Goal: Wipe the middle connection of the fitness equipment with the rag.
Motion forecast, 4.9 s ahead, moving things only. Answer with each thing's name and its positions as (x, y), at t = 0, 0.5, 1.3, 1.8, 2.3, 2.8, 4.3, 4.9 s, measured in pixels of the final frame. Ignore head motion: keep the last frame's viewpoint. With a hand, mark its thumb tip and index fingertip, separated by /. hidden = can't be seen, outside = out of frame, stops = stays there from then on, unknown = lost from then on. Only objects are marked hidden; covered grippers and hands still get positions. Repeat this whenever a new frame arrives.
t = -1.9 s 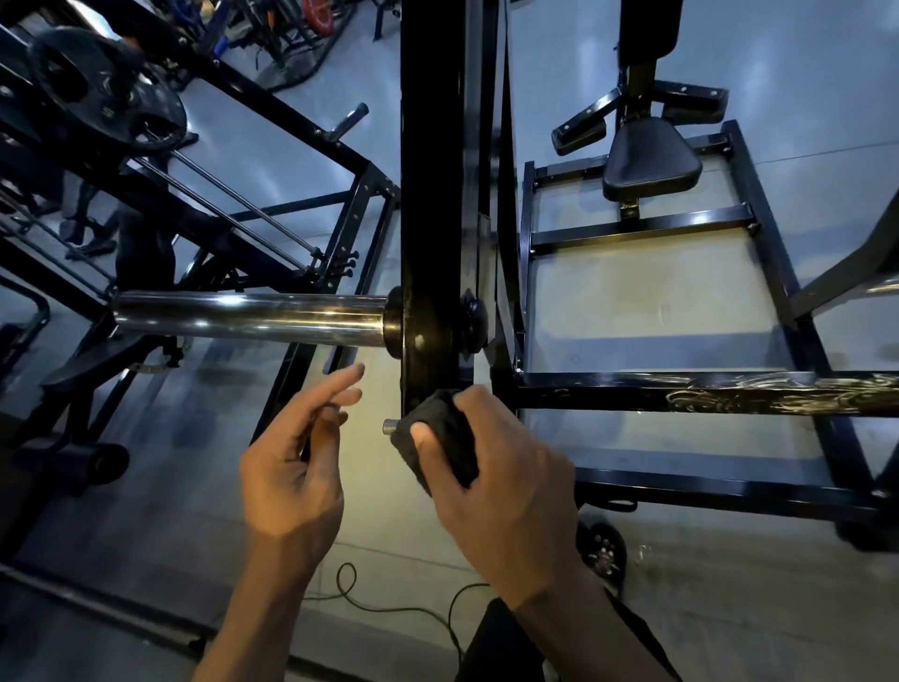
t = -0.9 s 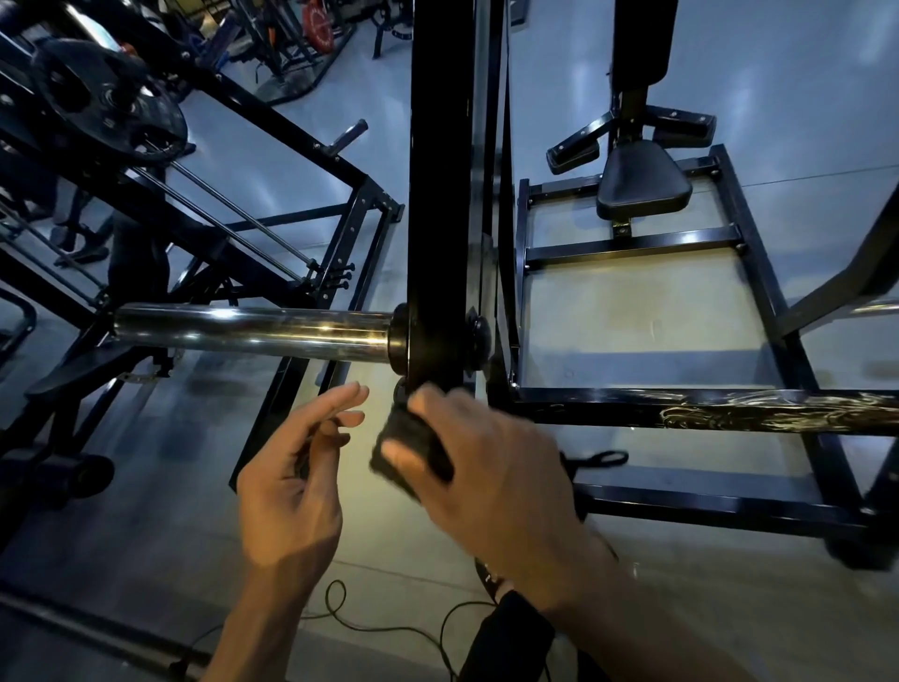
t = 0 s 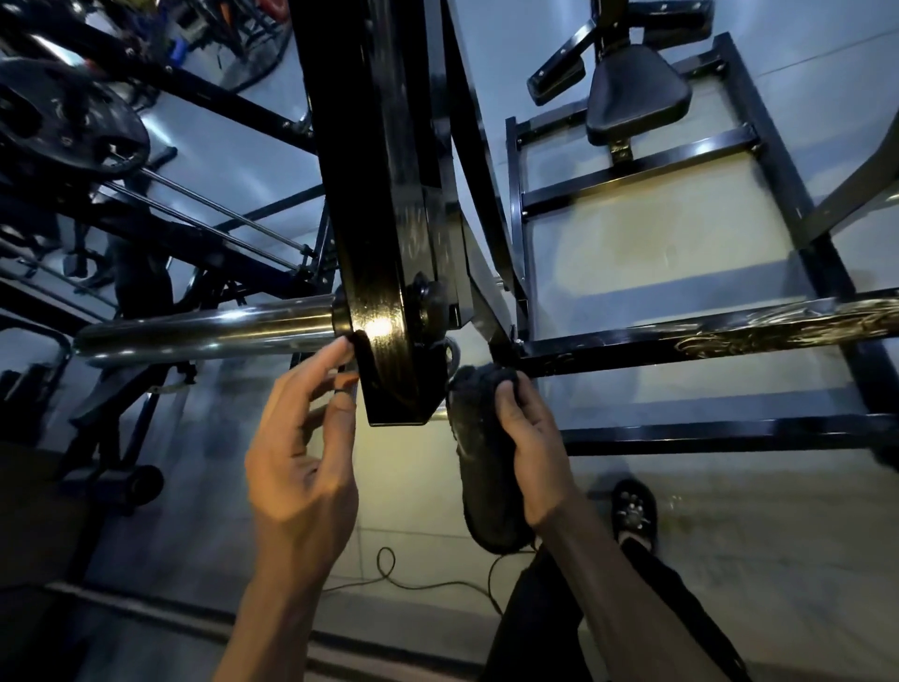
dark gray rag: (487, 457) (478, 430) (459, 430) (482, 358) (513, 334) (489, 318) (474, 300) (468, 262)
left hand: (341, 400)/(338, 342) (341, 385)/(340, 334) (336, 384)/(336, 335) (327, 349)/(332, 301) (327, 316)/(330, 279) (347, 280)/(324, 224) (351, 279)/(321, 229) (339, 249)/(328, 215)
right hand: (498, 382)/(472, 370) (481, 353)/(455, 351) (478, 335)/(448, 331) (473, 263)/(451, 272) (485, 256)/(463, 275) (464, 249)/(450, 265) (444, 222)/(425, 248) (444, 182)/(427, 211)

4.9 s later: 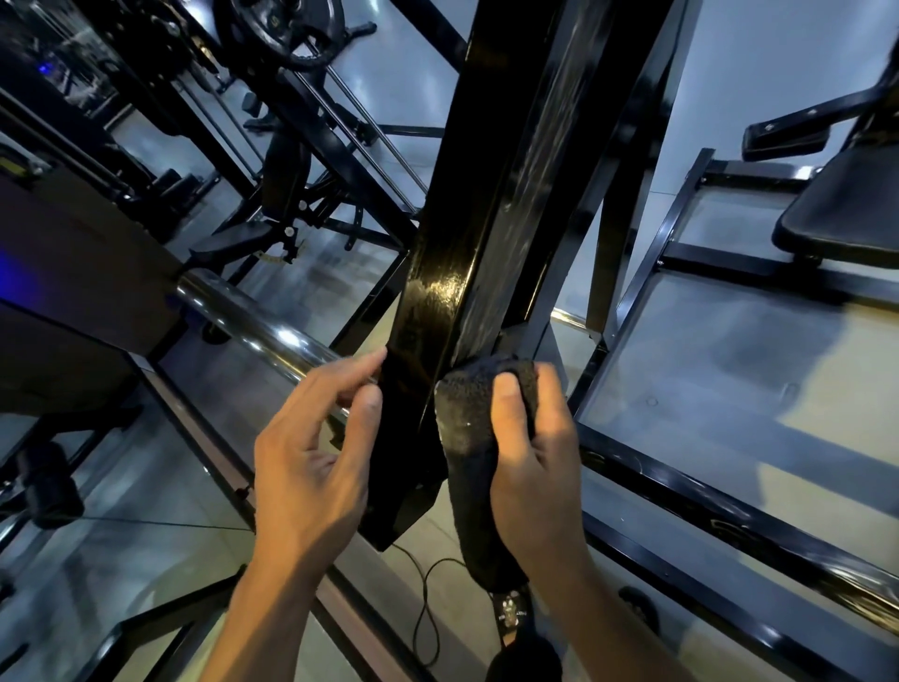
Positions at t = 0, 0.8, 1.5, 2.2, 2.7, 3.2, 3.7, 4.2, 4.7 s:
dark gray rag: (478, 471) (460, 495) (497, 379) (468, 468) (478, 446) (482, 425) (482, 408) (484, 410) (484, 417)
left hand: (372, 393)/(382, 350) (386, 294)/(414, 261) stops
right hand: (500, 381)/(477, 383) (486, 403)/(469, 389) (535, 275)/(515, 287) (495, 361)/(477, 369) (499, 330)/(487, 357) (511, 300)/(490, 319) (510, 280)/(492, 302) (517, 284)/(491, 307) (512, 306)/(487, 319)

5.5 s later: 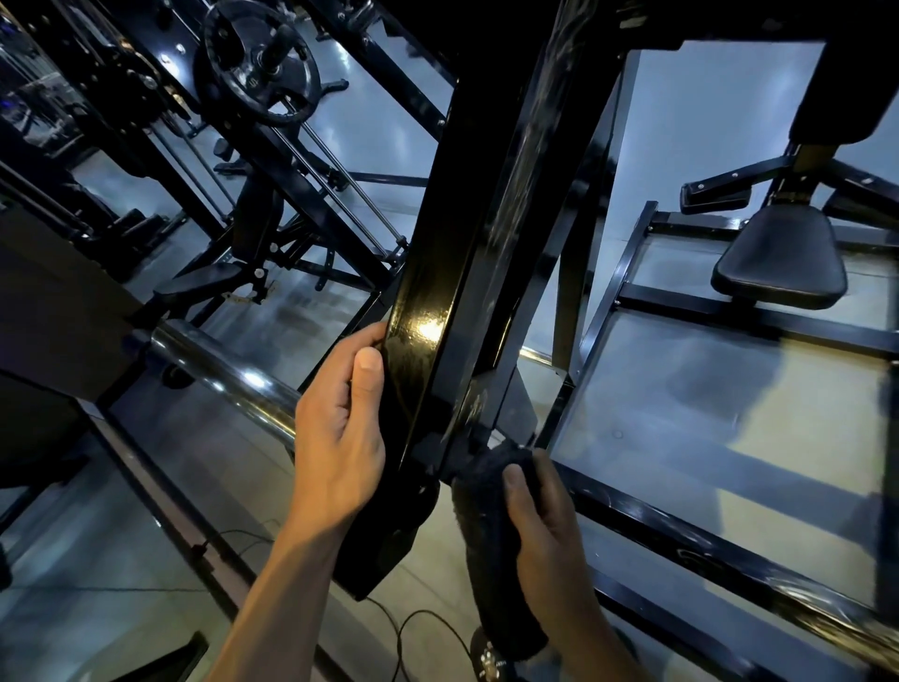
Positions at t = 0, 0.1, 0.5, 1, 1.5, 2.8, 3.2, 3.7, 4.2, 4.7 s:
dark gray rag: (494, 548) (481, 544) (471, 534) (463, 533) (465, 516) (505, 552) (479, 534) (474, 499) (496, 424) (506, 381)
right hand: (506, 459)/(481, 473) (493, 472)/(472, 472) (483, 458)/(460, 458) (474, 452)/(451, 456) (475, 435)/(455, 443) (492, 461)/(456, 491) (485, 437)/(456, 444) (489, 412)/(476, 405) (516, 339)/(491, 353) (539, 294)/(510, 307)

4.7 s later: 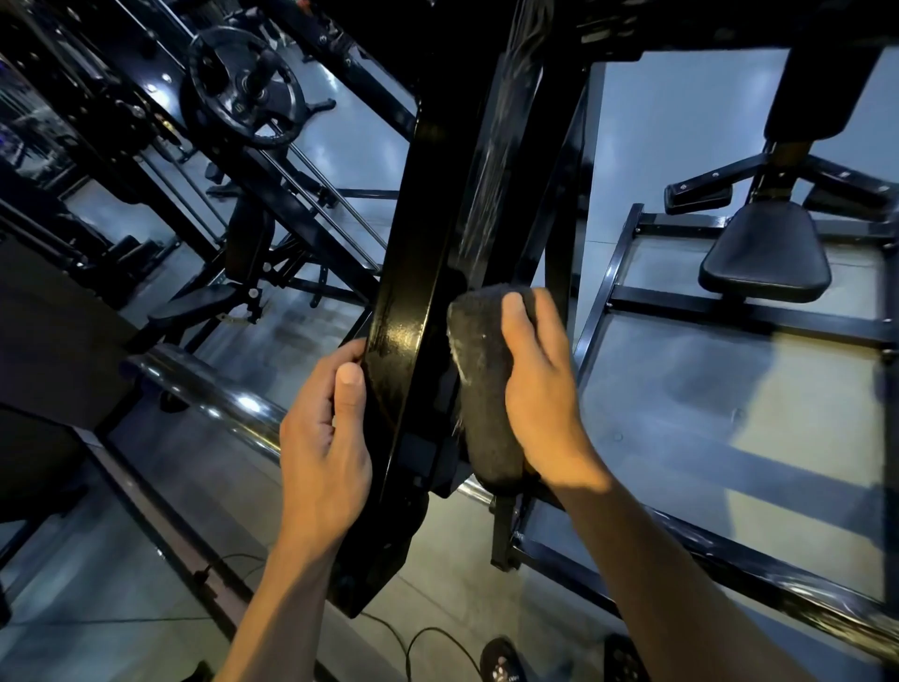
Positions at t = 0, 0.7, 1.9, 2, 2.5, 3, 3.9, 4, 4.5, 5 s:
dark gray rag: (486, 387) (479, 415) (524, 391) (514, 386) (506, 327) (503, 330) (516, 342) (518, 324) (529, 286) (529, 288)
left hand: (346, 366)/(370, 340) (348, 363)/(381, 335) (387, 245)/(394, 208) (396, 195)/(402, 166) (385, 191)/(396, 171) (385, 192)/(406, 166) (390, 188)/(415, 151) (389, 190)/(414, 157) stops
right hand: (513, 300)/(486, 315) (499, 331)/(473, 341) (536, 285)/(511, 323) (535, 279)/(506, 295) (543, 230)/(513, 267) (536, 216)/(506, 267) (532, 231)/(497, 267) (531, 216)/(497, 259) (547, 163)/(509, 217) (545, 170)/(509, 221)

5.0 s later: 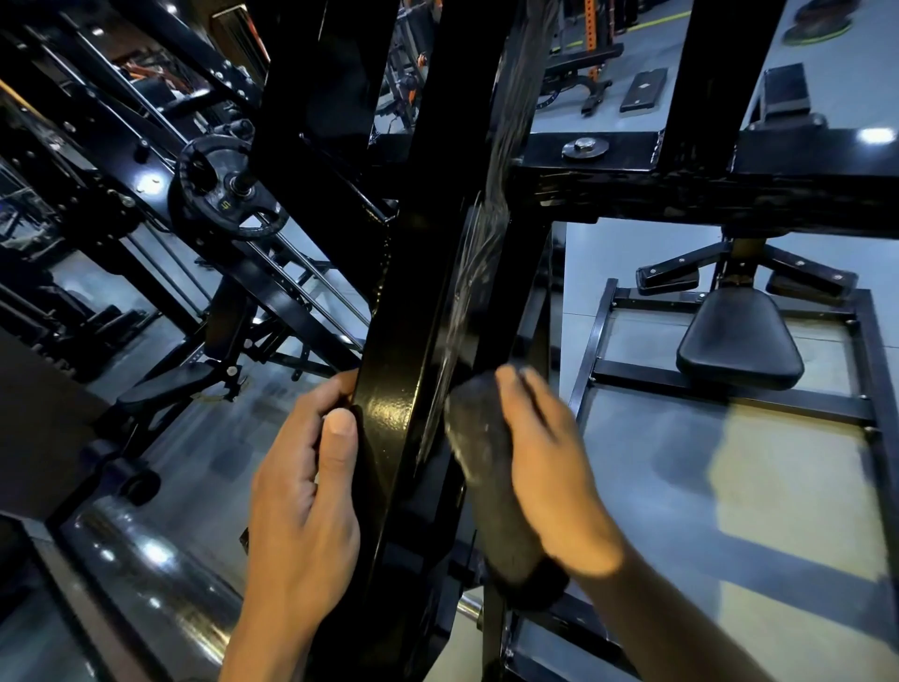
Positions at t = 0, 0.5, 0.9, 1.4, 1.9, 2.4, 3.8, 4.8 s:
dark gray rag: (494, 485) (504, 450) (498, 481) (506, 467) (483, 563) (484, 580) (429, 553) (441, 475)
right hand: (506, 367)/(474, 397) (513, 328)/(482, 367) (506, 358)/(471, 389) (506, 345)/(474, 380) (479, 443)/(453, 468) (484, 460)/(452, 482) (461, 434)/(433, 439) (498, 349)/(459, 372)

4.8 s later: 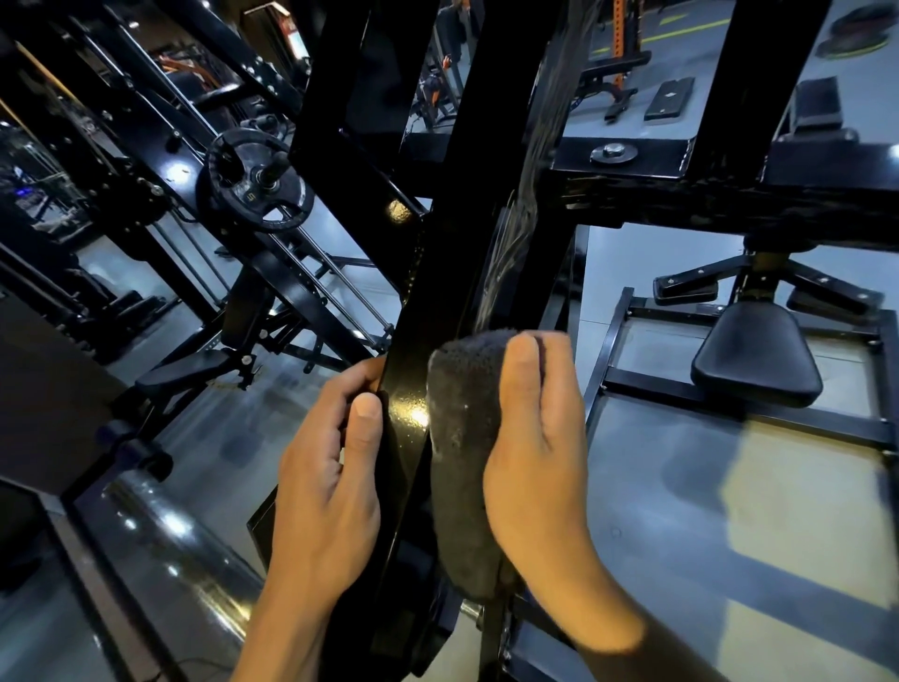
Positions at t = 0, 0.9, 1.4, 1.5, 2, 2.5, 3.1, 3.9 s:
dark gray rag: (464, 461) (480, 467) (470, 503) (489, 444) (505, 383) (498, 403) (502, 386) (489, 385)
left hand: (364, 397)/(390, 361) (364, 396)/(391, 362) (362, 395)/(392, 360) (364, 397)/(396, 361) (365, 395)/(395, 363) (366, 397)/(395, 362) (408, 252)/(427, 205) (405, 243)/(428, 201)
right hand: (525, 343)/(484, 364) (518, 348)/(480, 371) (503, 365)/(466, 388) (519, 309)/(481, 342) (549, 249)/(512, 292) (541, 264)/(500, 303) (543, 240)/(501, 279) (524, 251)/(482, 285)

